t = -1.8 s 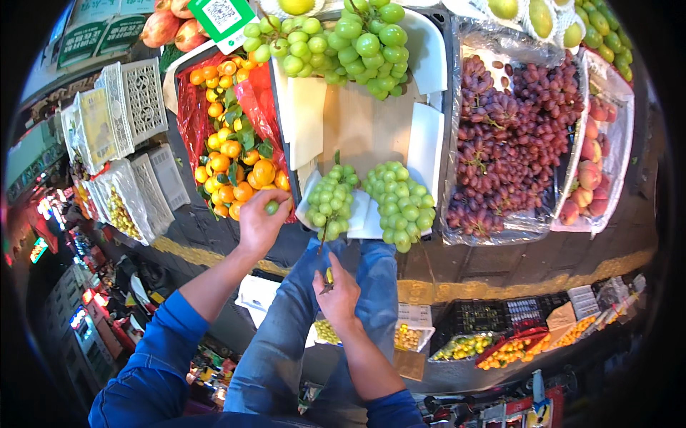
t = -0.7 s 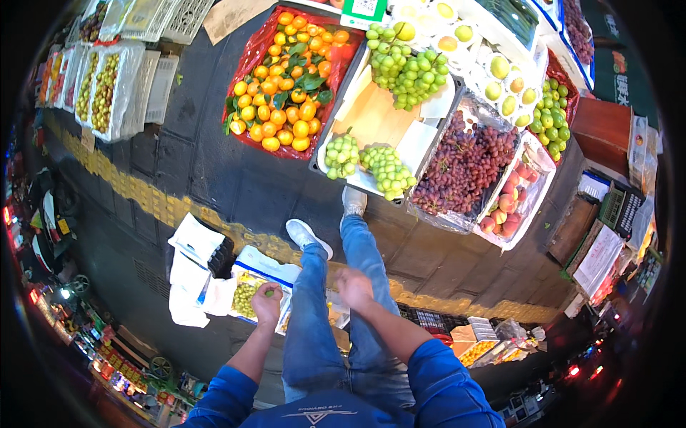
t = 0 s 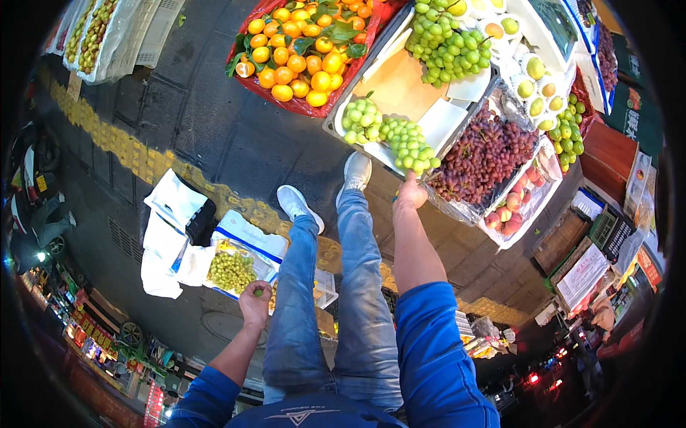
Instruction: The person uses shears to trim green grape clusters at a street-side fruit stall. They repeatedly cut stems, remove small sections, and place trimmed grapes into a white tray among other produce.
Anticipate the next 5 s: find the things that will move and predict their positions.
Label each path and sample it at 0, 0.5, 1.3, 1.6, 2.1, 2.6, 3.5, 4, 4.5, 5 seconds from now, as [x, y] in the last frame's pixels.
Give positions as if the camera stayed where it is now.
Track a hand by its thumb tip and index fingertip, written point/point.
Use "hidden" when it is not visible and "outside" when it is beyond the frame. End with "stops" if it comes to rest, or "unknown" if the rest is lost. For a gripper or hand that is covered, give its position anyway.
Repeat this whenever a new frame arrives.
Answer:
yellow and teal handled shears: [399, 196] [414, 189] [322, 243] [247, 284] [149, 392] hidden hidden hidden hidden hidden
single green grape: [258, 292] [271, 284] [260, 279] [216, 312] [127, 378] outside hidden hidden hidden hidden
single green grape: hidden hidden [310, 234] [229, 283] [139, 379] hidden hidden hidden hidden hidden
left hand: [268, 288]/[266, 285] [282, 281]/[280, 277] [271, 273]/[270, 265] [212, 292]/[212, 282] [109, 365]/[110, 364] unknown
right hand: [409, 170]/[406, 181] [401, 181]/[403, 187] [310, 248]/[305, 221] [234, 291]/[221, 270] [152, 389]/[128, 368] unknown

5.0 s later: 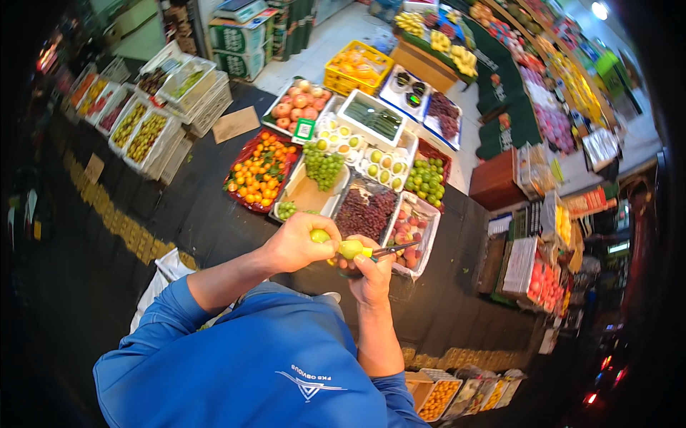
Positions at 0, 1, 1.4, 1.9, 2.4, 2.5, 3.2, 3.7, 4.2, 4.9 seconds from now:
yellow and teal handled shears: [370, 253] [574, 369] [549, 343] [550, 349] [558, 347] [555, 352] hidden hidden hidden [538, 362]
single green grape: [319, 236] [515, 294] [546, 319] [554, 335] [560, 339] [561, 338] [556, 341] [566, 348] hidden hidden
single green grape: [348, 248] [527, 324] [549, 332] [553, 342] [559, 342] [560, 341] [557, 342] [566, 348] hidden hidden
left hand: [335, 245]/[336, 246] [516, 289]/[514, 292] [544, 325]/[543, 328] [552, 340]/[551, 342] [562, 340]/[559, 343] [562, 340]/[560, 342] [558, 341]/[556, 343] [568, 347]/[566, 348] [564, 344]/[563, 345] [555, 340]/[553, 338]
right hand: [357, 257]/[348, 239] [572, 370]/[573, 358] [548, 334]/[549, 330] [554, 343]/[553, 341] [560, 342]/[559, 341] [557, 348]/[556, 347] [517, 383]/[517, 384] [539, 378]/[538, 377] [541, 375]/[540, 374] [541, 359]/[539, 357]

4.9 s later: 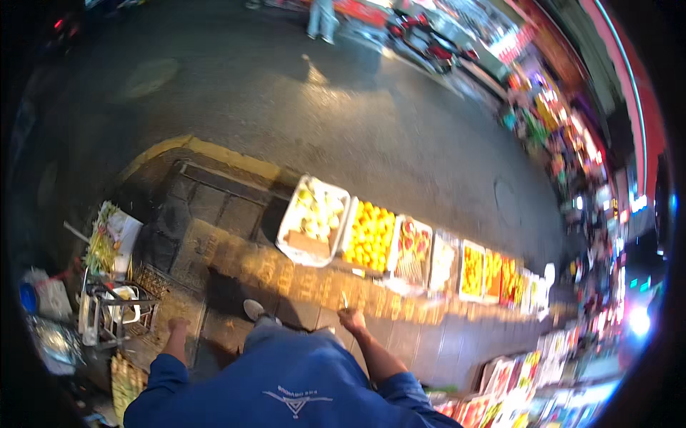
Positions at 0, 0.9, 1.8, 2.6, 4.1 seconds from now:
yellow and teal handled shears: [345, 306] [384, 383] [497, 368] [542, 343] [568, 336]
left hand: [187, 311]/[189, 314] [334, 287]/[330, 285] [492, 327]/[489, 326] [546, 339]/[547, 336] [571, 330]/[572, 329]
right hand: [339, 313]/[341, 317] [380, 381]/[373, 386] [498, 363]/[495, 364] [543, 338]/[540, 339] [569, 332]/[567, 332]

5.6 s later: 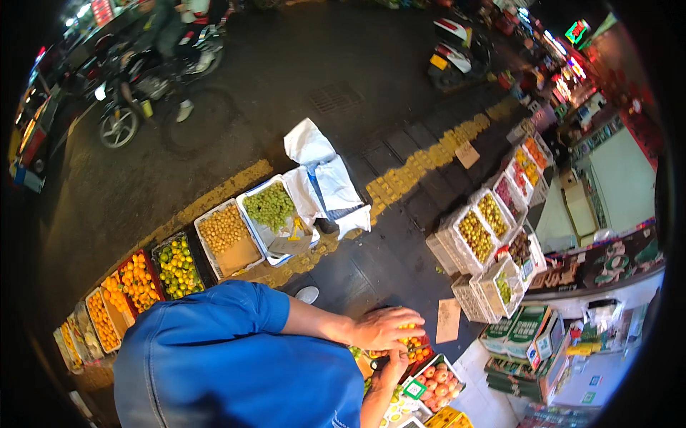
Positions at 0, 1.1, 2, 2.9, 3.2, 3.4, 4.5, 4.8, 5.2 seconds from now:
yellow and teal handled shears: [377, 364] [433, 278] [417, 168] [351, 149] [308, 145] [300, 144] [307, 156] [310, 152] [320, 159]
white paper cover sheet: [337, 184] [337, 184] [337, 184] [337, 184] [337, 186] [356, 167] stops
crumpled white paper bag: [308, 143] [308, 143] [308, 143] [308, 143] [308, 143] [310, 150] [325, 159] [333, 161] [345, 161]
left hand: [400, 354]/[420, 337] [321, 282]/[313, 284] [366, 281]/[366, 287] [365, 202]/[364, 211] [340, 201]/[334, 207] [371, 185]/[370, 181] [363, 184]/[359, 184] stops
right hand: [390, 345]/[390, 338] [436, 266]/[429, 267] [409, 164]/[409, 167] [353, 155]/[356, 155] [308, 151]/[311, 152] [301, 150]/[302, 151] [310, 161]/[307, 156] [310, 158]/[308, 155] [327, 171]/[325, 168]

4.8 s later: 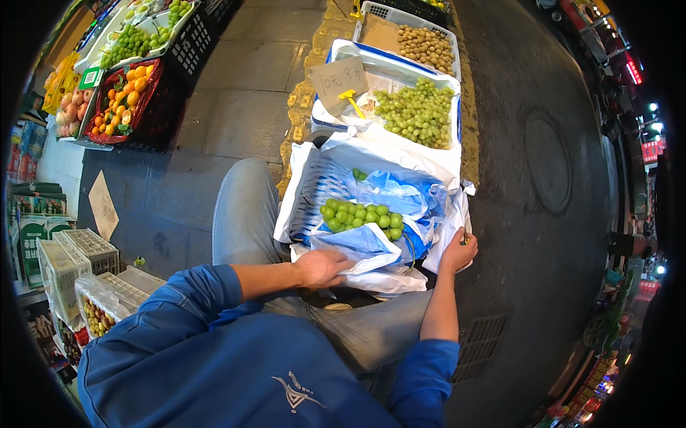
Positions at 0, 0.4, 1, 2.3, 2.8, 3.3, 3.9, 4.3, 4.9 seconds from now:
yellow and teal handled shears: [464, 238] [448, 236] [402, 229] [482, 175] [507, 221] [465, 221] [445, 210] [428, 200] [414, 191]
large green grape bunch with long stem: [362, 217] [362, 217] [344, 217] [347, 221] [352, 216] [364, 215] [360, 223] [355, 225] [354, 230]
blue and white paper fruit wrapper: [359, 248] [359, 251] [371, 258] [398, 252] stops
crumpled white paper bag: [451, 225] [453, 241] stops
left hand: [342, 279]/[352, 265] [342, 282]/[355, 268] [344, 281]/[359, 267] [330, 170]/[381, 210] [333, 161]/[387, 195] [323, 153]/[390, 191] [324, 151]/[391, 189] [318, 157]/[379, 190] [321, 161]/[378, 194]
right hand: [456, 230]/[462, 232] [409, 247]/[415, 251] [380, 226]/[380, 238] [450, 138]/[453, 166] [486, 258]/[526, 201] [480, 269]/[478, 218] [469, 264]/[469, 197] [446, 246]/[440, 190] [437, 233]/[420, 183]

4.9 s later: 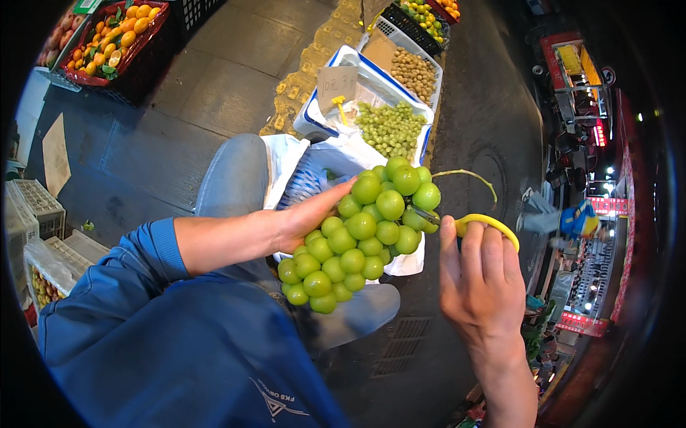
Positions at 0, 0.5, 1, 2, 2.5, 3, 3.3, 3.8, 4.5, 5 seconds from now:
yellow and teal handled shears: [452, 225] [447, 234] [438, 260] [372, 268] [374, 240] [383, 218] [410, 232] [358, 233] [457, 414] [421, 342]
large green grape bunch with long stem: [359, 232] [356, 228] [348, 217] [368, 136] [362, 96] [357, 72] [351, 71] [348, 71] [326, 69] [315, 67]
single green grape: hidden hidden hidden hidden hidden hidden [399, 197] [342, 203] [373, 285] [400, 359]
left hand: [359, 176]/[390, 209] [353, 175]/[382, 211] [339, 170]/[369, 200] [331, 89]/[385, 112] [303, 74]/[344, 66] [285, 64]/[325, 44] [280, 55]/[320, 38] [273, 69]/[306, 44] [256, 61]/[294, 42] [241, 60]/[293, 43]
right hand: [459, 249]/[459, 222] [463, 267]/[456, 228] [439, 290]/[449, 248] [349, 251]/[367, 246] [353, 203]/[388, 197] [373, 184]/[409, 178] [397, 205]/[397, 193] [344, 213]/[350, 198] outside [415, 358]/[382, 339]

